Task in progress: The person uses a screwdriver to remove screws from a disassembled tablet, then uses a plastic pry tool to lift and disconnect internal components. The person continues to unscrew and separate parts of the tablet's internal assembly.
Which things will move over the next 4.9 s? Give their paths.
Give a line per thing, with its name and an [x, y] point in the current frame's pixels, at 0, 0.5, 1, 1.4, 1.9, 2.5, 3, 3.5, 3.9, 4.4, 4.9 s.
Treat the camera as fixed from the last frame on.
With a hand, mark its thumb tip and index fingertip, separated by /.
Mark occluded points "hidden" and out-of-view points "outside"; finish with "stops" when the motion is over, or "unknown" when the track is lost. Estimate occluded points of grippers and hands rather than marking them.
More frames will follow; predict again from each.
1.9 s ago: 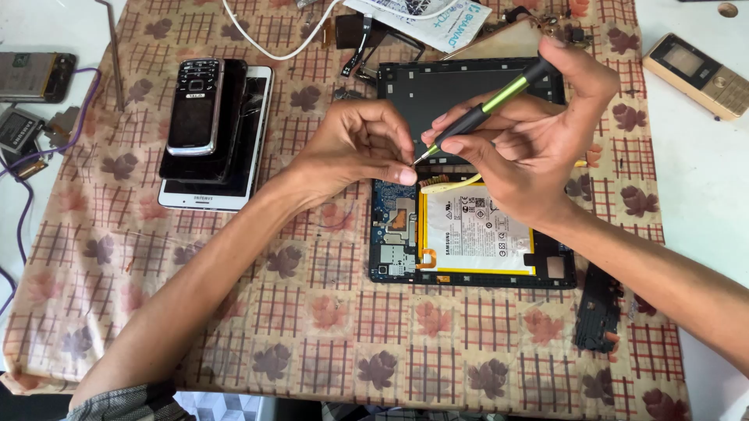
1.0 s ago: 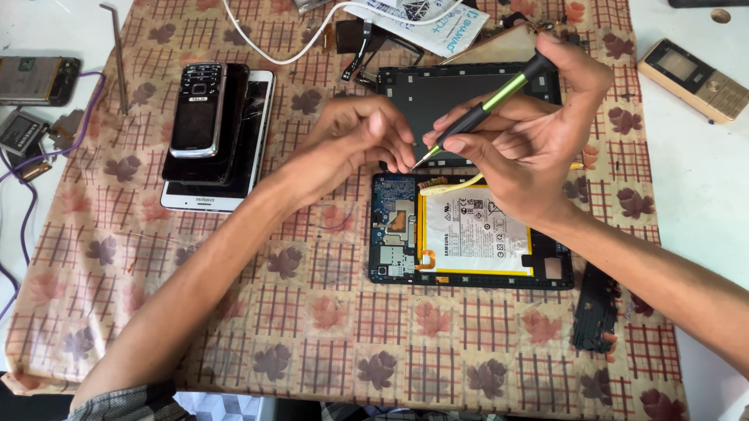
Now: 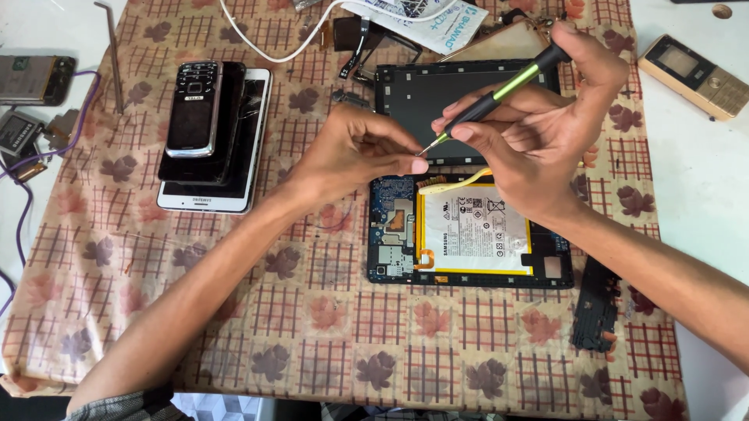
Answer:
green and black precision screwdriver: [493, 98] [494, 96] [492, 99] [485, 101] [473, 100] [451, 118] [444, 124] [450, 120] [453, 119] [479, 100] [477, 117]
left hand: [417, 164]/[416, 157] [416, 163]/[419, 158] [411, 143]/[421, 159] [419, 179]/[421, 178] [417, 210]/[415, 209] [406, 192]/[400, 197] [404, 192]/[404, 186] [416, 197]/[419, 185] [416, 189]/[418, 183] [410, 173]/[418, 160] [406, 179]/[412, 168]
right hand: [464, 119]/[554, 41] [462, 118]/[552, 41] [461, 120]/[548, 41] [456, 127]/[538, 43] [450, 128]/[505, 31] [441, 141]/[458, 61] [431, 148]/[452, 67] [439, 140]/[463, 60] [442, 137]/[472, 64] [458, 121]/[520, 48] [456, 140]/[518, 65]

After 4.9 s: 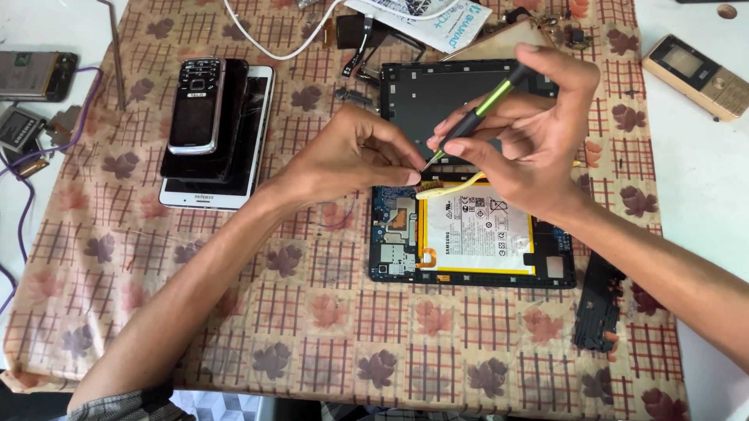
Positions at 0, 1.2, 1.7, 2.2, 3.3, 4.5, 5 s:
green and black precision screwdriver: [479, 115] [427, 135] [431, 132] [465, 104] [482, 98] [506, 85] [506, 86]
left hand: [407, 176]/[413, 165] [383, 156]/[381, 151] [385, 157]/[384, 154] [397, 191]/[408, 171] [403, 161]/[409, 149] [413, 148]/[418, 136] [415, 149]/[423, 136]
right hand: [457, 137]/[521, 62] [414, 148]/[442, 88] [419, 147]/[454, 86] [440, 125]/[500, 62] [453, 112]/[523, 57] [470, 103]/[566, 27] [474, 107]/[568, 35]

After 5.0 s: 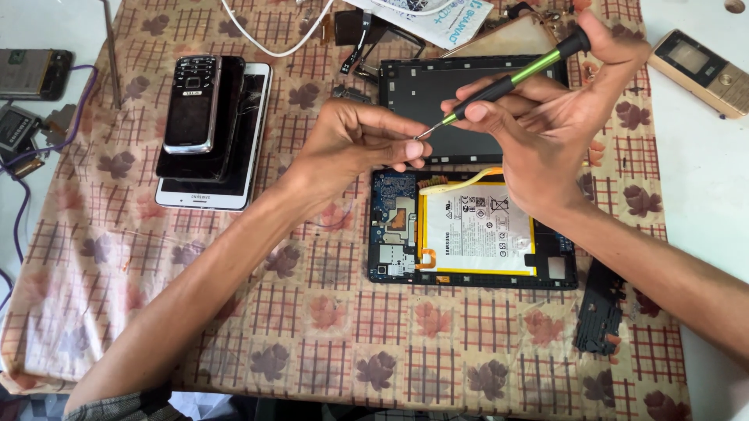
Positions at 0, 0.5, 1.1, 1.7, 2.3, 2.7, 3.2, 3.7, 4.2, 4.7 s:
green and black precision screwdriver: [509, 83] [508, 81] [444, 145] [424, 161] [413, 181] [409, 189] [410, 197] [416, 192] [436, 181] [467, 162]
tiny silver screw: [417, 138] [416, 137] [387, 214] [390, 224] [381, 235] [381, 241] hidden hidden hidden [411, 238]
left hand: [415, 148]/[423, 134] [407, 124]/[421, 134] [390, 122]/[396, 142] [385, 184]/[397, 170] [387, 179]/[398, 169] [385, 178]/[396, 169] [389, 180]/[397, 171] [388, 182]/[397, 174] [385, 197]/[402, 192] [399, 267]/[416, 233]
right hand: [476, 105]/[574, 29] [473, 101]/[568, 39] [428, 160]/[484, 72] [415, 181]/[440, 107] [406, 200]/[426, 129] [402, 209]/[420, 139] [405, 219]/[419, 145] [410, 218]/[423, 135] [425, 205]/[450, 119] [449, 190]/[495, 101]

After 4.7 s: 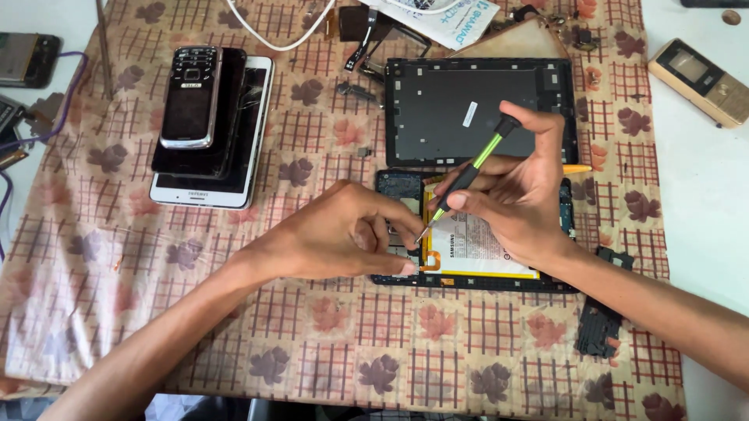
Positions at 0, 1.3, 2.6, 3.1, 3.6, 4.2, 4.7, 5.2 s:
green and black precision screwdriver: [473, 167] [478, 168] [482, 171] [484, 170] [485, 170] [474, 180] [441, 215] [437, 212]
tiny silver screw: [415, 241] [413, 230] [415, 223] [417, 220] [420, 218] [414, 243] hidden hidden
left hand: [404, 270]/[420, 237] [404, 240]/[413, 230] [408, 234]/[415, 224] [412, 230]/[416, 224] [413, 237]/[416, 225] [383, 239]/[410, 203] [372, 271]/[406, 196] [375, 272]/[405, 198]
right hand: [454, 194]/[502, 108] [456, 189]/[511, 118] [460, 187]/[521, 122] [461, 189]/[524, 123] [462, 187]/[523, 123] [454, 199]/[507, 127] [433, 233]/[460, 171] [429, 233]/[453, 167]

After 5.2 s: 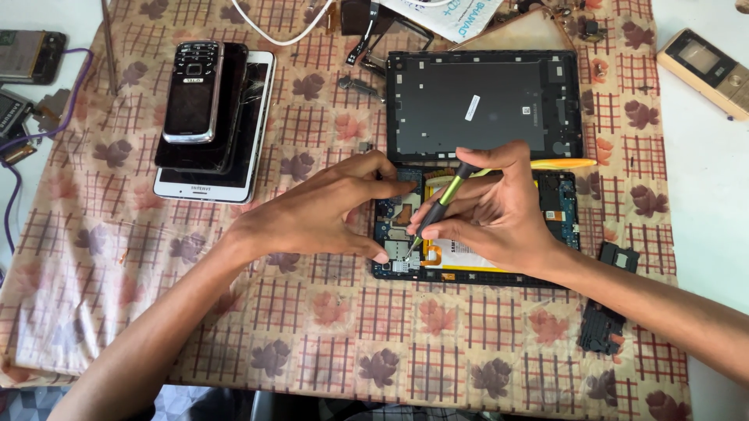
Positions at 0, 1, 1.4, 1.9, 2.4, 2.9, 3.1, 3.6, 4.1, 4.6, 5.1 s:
green and black precision screwdriver: [441, 205] [443, 208] [448, 201] [449, 200] [443, 197] [449, 203] [452, 203] [473, 181] [492, 159] stops
left hand: [378, 265]/[408, 190] [380, 261]/[410, 191] [379, 260]/[408, 192] [384, 255]/[412, 189] [385, 257]/[410, 191] [383, 256]/[408, 192] [385, 257]/[410, 192] [393, 252]/[412, 200] [411, 224]/[420, 211] [409, 219]/[416, 211] [408, 217]/[413, 211]
right hand: [433, 226]/[458, 159] [434, 224]/[466, 168] [438, 222]/[462, 162] [438, 222]/[457, 153] [432, 218]/[451, 148] [437, 224]/[452, 157] [439, 224]/[454, 158] [453, 205]/[484, 132] [465, 184]/[510, 119] [465, 184]/[511, 123] [464, 185]/[514, 130]

